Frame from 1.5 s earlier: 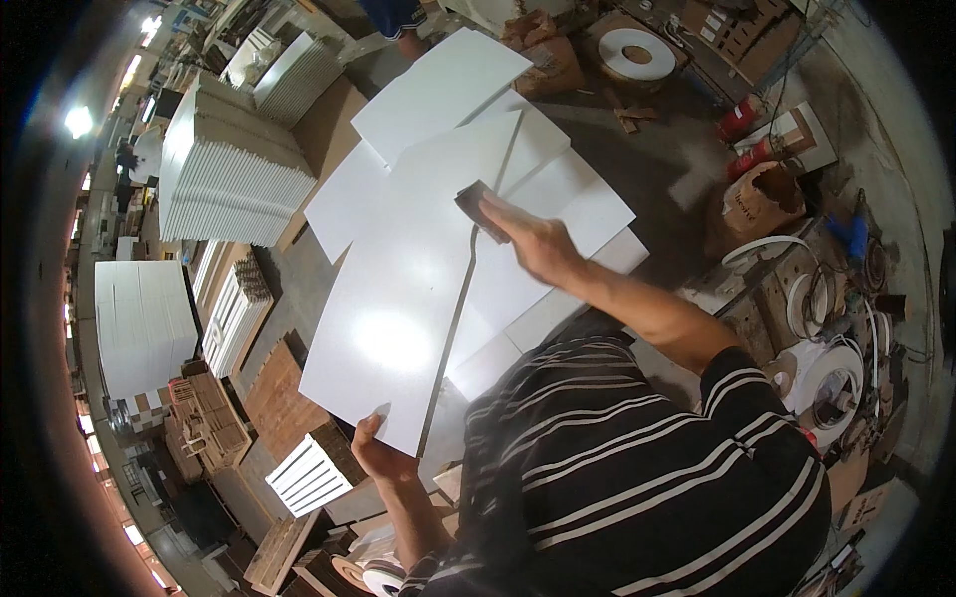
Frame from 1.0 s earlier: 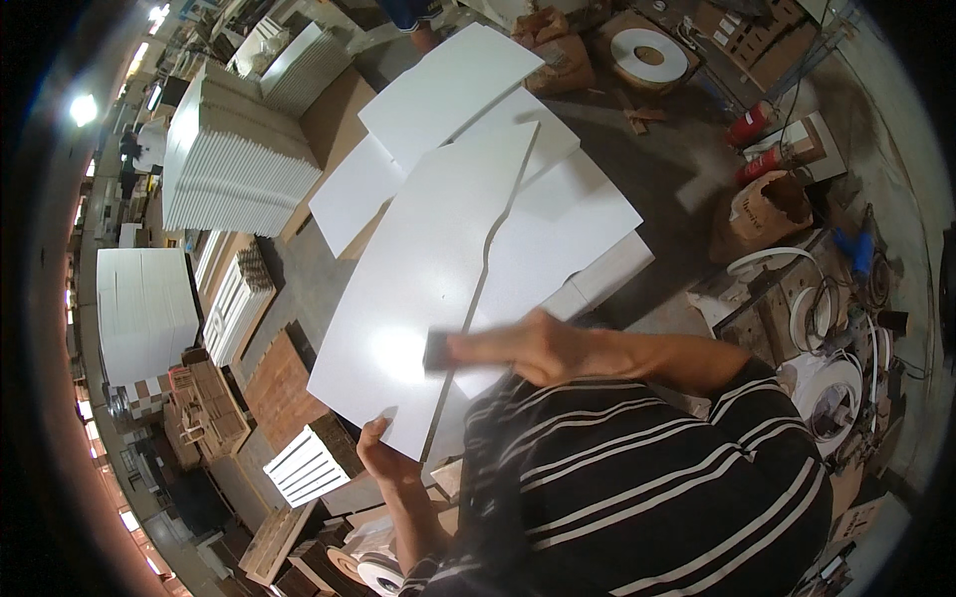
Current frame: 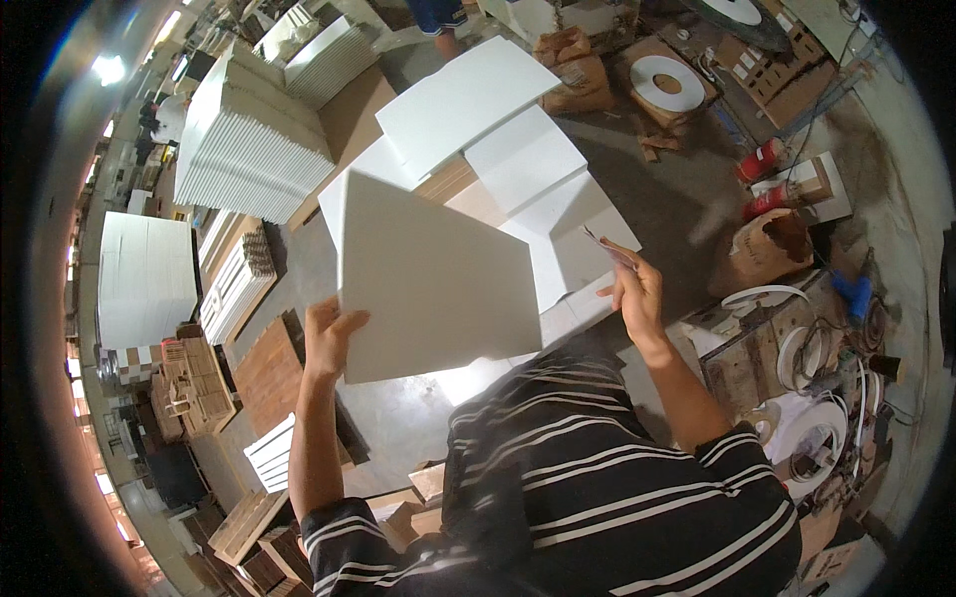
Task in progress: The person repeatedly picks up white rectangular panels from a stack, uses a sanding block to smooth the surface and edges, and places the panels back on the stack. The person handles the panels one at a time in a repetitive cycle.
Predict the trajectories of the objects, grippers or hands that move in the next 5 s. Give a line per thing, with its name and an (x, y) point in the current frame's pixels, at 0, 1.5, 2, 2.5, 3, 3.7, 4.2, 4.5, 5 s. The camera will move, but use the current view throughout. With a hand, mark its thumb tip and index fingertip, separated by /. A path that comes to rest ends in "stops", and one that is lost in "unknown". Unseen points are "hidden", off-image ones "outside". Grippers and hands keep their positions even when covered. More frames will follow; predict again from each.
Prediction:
sanding block: (609, 249) (629, 234) (636, 260) (501, 226) (420, 243) (445, 177) (399, 282) (395, 275) (435, 218)
white notched panel: (433, 284) (454, 264) (443, 295) (434, 329) (440, 333) (447, 318) stops
left hand: (360, 314)/(366, 312) (379, 260)/(367, 239) (391, 316)/(392, 305) (374, 405)/(370, 381) (386, 438)/(384, 426) (385, 442)/(381, 426) (382, 437)/(374, 425) stops
right hand: (619, 264)/(604, 243) (635, 249)/(622, 235) (640, 272)/(628, 261) (526, 247)/(513, 217) (455, 261)/(426, 243) (467, 228)/(455, 182) (456, 278)/(429, 242) (444, 289)/(415, 262) (482, 236)/(449, 224)

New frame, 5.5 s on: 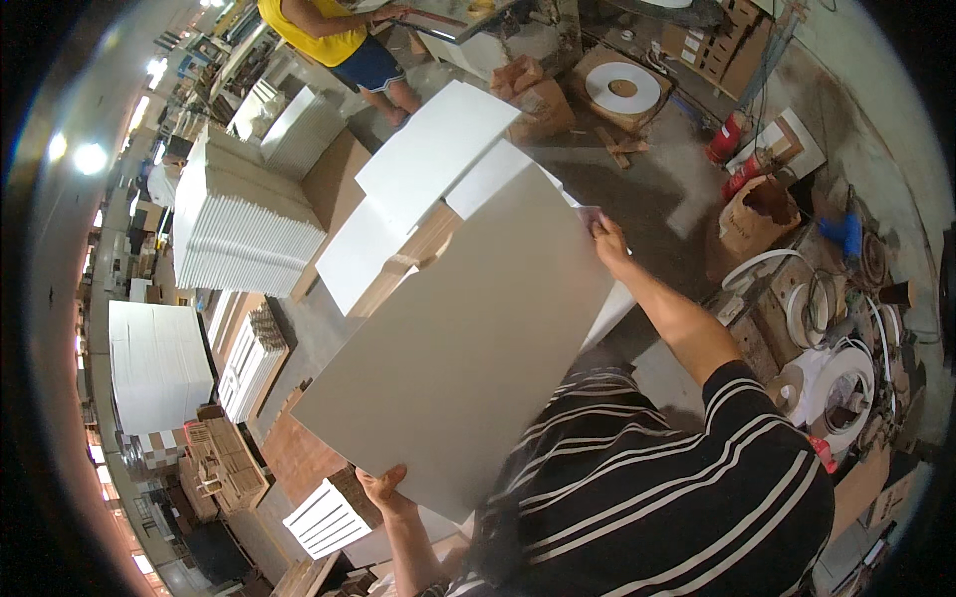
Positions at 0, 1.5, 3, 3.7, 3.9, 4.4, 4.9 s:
sanding block: (590, 219) (635, 158) (680, 348) (680, 373) (686, 388) (685, 400) (668, 361)
white notched panel: (456, 343) (481, 335) (438, 158) stops
white notched panel: (593, 239) (593, 239) (593, 239) (484, 272) (502, 278) (506, 273) (390, 290)
left hand: (395, 462)/(386, 449) (408, 453)/(407, 417) (479, 351)/(465, 355) (545, 379)/(524, 389) (558, 392)/(544, 395) (547, 369)/(546, 386) (441, 400)/(442, 410)
right hand: (592, 222)/(589, 215) (649, 165)/(647, 159) (690, 353)/(682, 358) (690, 375)/(688, 381) (695, 390)/(691, 398) (693, 404)/(697, 403) (676, 367)/(672, 367)

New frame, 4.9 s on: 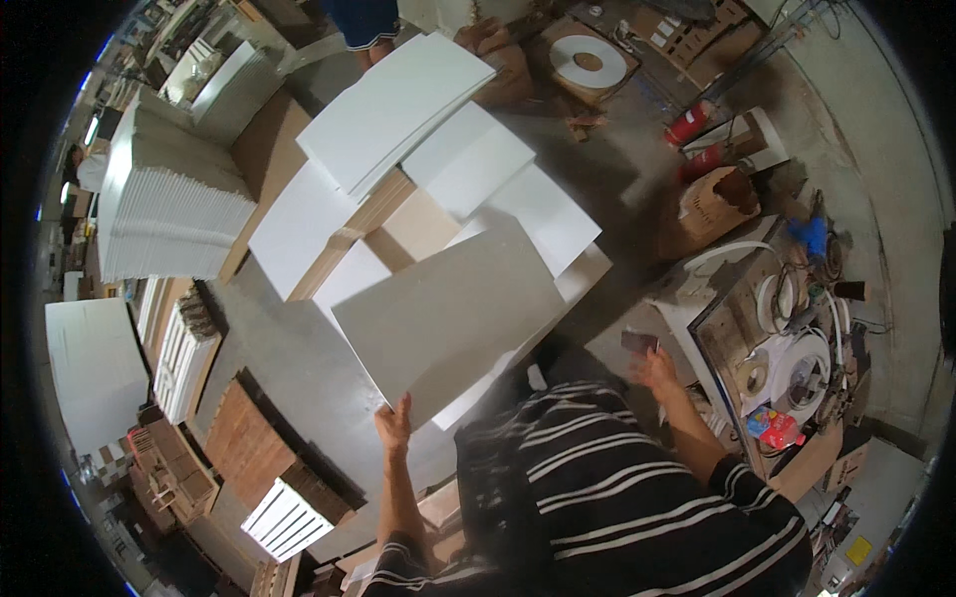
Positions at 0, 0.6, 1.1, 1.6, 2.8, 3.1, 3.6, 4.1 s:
sanding block: (639, 342) (622, 308) (585, 273) (522, 202) (474, 202) (459, 232) (467, 361) (455, 432)
white notched panel: (451, 316) (421, 326) (420, 345) (369, 322) (361, 316) (365, 319) (368, 302) (359, 292)
left hand: (407, 394)/(406, 404) (387, 358)/(391, 349) (319, 457)/(326, 441) (313, 510)/(306, 461) (302, 506)/(296, 457) (307, 515)/(300, 462) (295, 512)/(294, 461) (293, 517)/(292, 471)
right hand: (648, 347)/(642, 347) (631, 312)/(623, 311) (606, 304)/(596, 275) (562, 239)/(542, 204) (528, 229)/(494, 205) (503, 279)/(474, 251) (517, 361)/(501, 365) (515, 408)/(491, 422)

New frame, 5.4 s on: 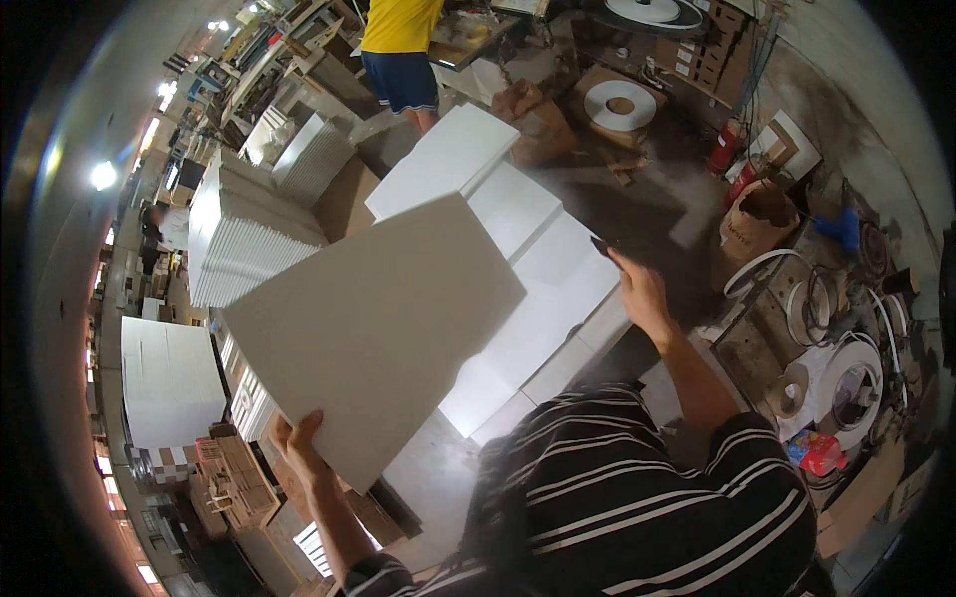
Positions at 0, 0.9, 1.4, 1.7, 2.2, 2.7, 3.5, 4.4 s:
sanding block: (603, 249) (641, 298) (537, 313) (530, 319) (483, 285) (441, 244) (365, 345) (456, 222)
white notched panel: (373, 328) (468, 329) (486, 342) (481, 380) (425, 388) (454, 371) (464, 360) (452, 361)
left hand: (314, 415)/(313, 403) (445, 333)/(452, 326) (428, 358)/(419, 362) (447, 386)/(445, 376) (377, 485)/(368, 455) (391, 492)/(379, 465) (399, 497)/(387, 479) (390, 492)/(375, 473)
right hand: (624, 270)/(613, 247) (654, 318)/(646, 303) (550, 322)/(536, 310) (546, 328)/(533, 315) (516, 301)/(496, 280) (465, 273)/(445, 252) (416, 358)/(379, 334) (479, 250)/(466, 229)

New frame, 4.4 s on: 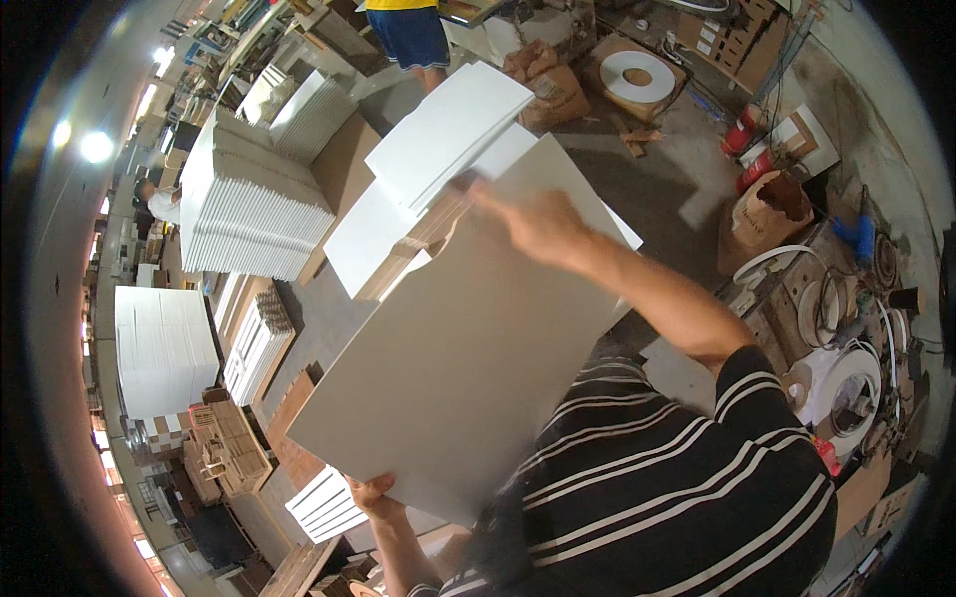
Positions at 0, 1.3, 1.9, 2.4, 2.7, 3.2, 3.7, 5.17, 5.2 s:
sanding block: (468, 185) (661, 276) (578, 253) (582, 263) (591, 276) (630, 327) (658, 353) (643, 357) (645, 354)
white notched panel: (456, 336) (434, 295) (412, 331) (396, 351) (359, 305) (382, 187) (409, 206) (447, 132) (447, 132)
left hand: (386, 477)/(371, 457) (386, 356)/(381, 345) (383, 372)/(379, 365) (371, 387)/(370, 384) (328, 342)/(325, 338) (329, 216)/(330, 216) (357, 262)/(361, 269) (386, 229)/(387, 226) (395, 246)/(398, 245)
right hand: (492, 217)/(477, 192) (669, 282)/(665, 269) (591, 255)/(586, 254) (593, 263)/(590, 261) (605, 275)/(599, 273) (647, 332)/(638, 329) (673, 361)/(664, 362) (659, 359)/(651, 361) (661, 357)/(652, 360)

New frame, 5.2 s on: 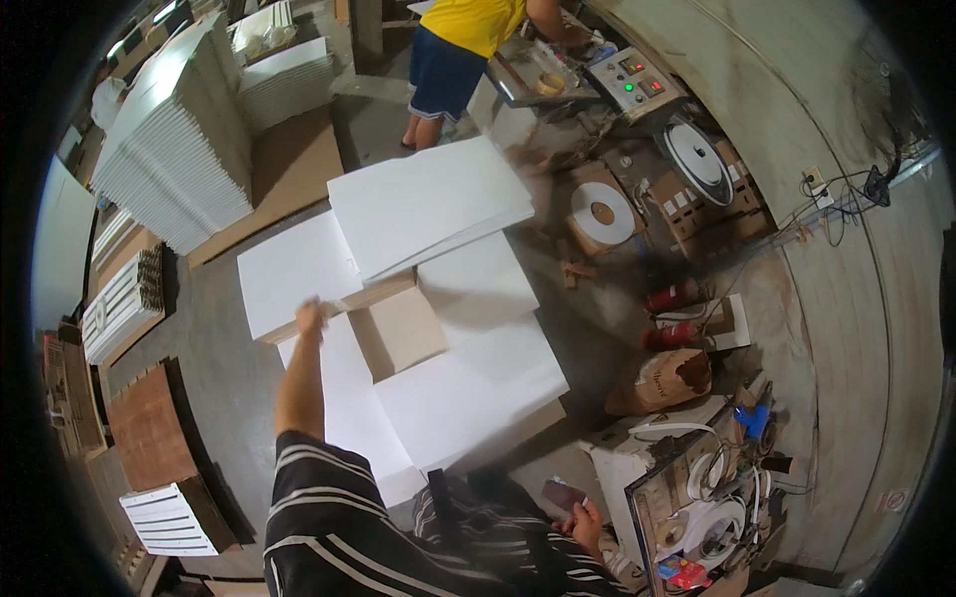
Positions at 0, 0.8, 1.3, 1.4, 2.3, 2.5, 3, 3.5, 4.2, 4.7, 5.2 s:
sanding block: (563, 496) (587, 510) (600, 515) (603, 514) (555, 476) (543, 465) (564, 460) (576, 441) (572, 428) (470, 484) (522, 446)
white notched panel: (471, 388) (471, 388) (486, 395) (488, 395) (421, 438) (432, 452) (439, 446) (422, 470) (419, 504) (439, 516) (437, 486)
left hand: (319, 297)/(321, 295) (426, 437)/(393, 435) (452, 454)/(426, 461) (451, 451)/(426, 459) (355, 473)/(350, 478) (377, 488)/(368, 496) (402, 463)/(409, 457) (351, 491)/(355, 487) (311, 581)/(296, 533) outside/(292, 551) (289, 585)/(277, 544)
right hand: (578, 501)/(569, 502) (601, 514)/(593, 509) (612, 519)/(606, 514) (615, 517)/(609, 513) (571, 481)/(565, 474) (559, 470)/(554, 464) (575, 466)/(571, 460) (591, 448)/(586, 440) (581, 455)/(572, 428) (525, 475)/(507, 473) (530, 473)/(533, 462)

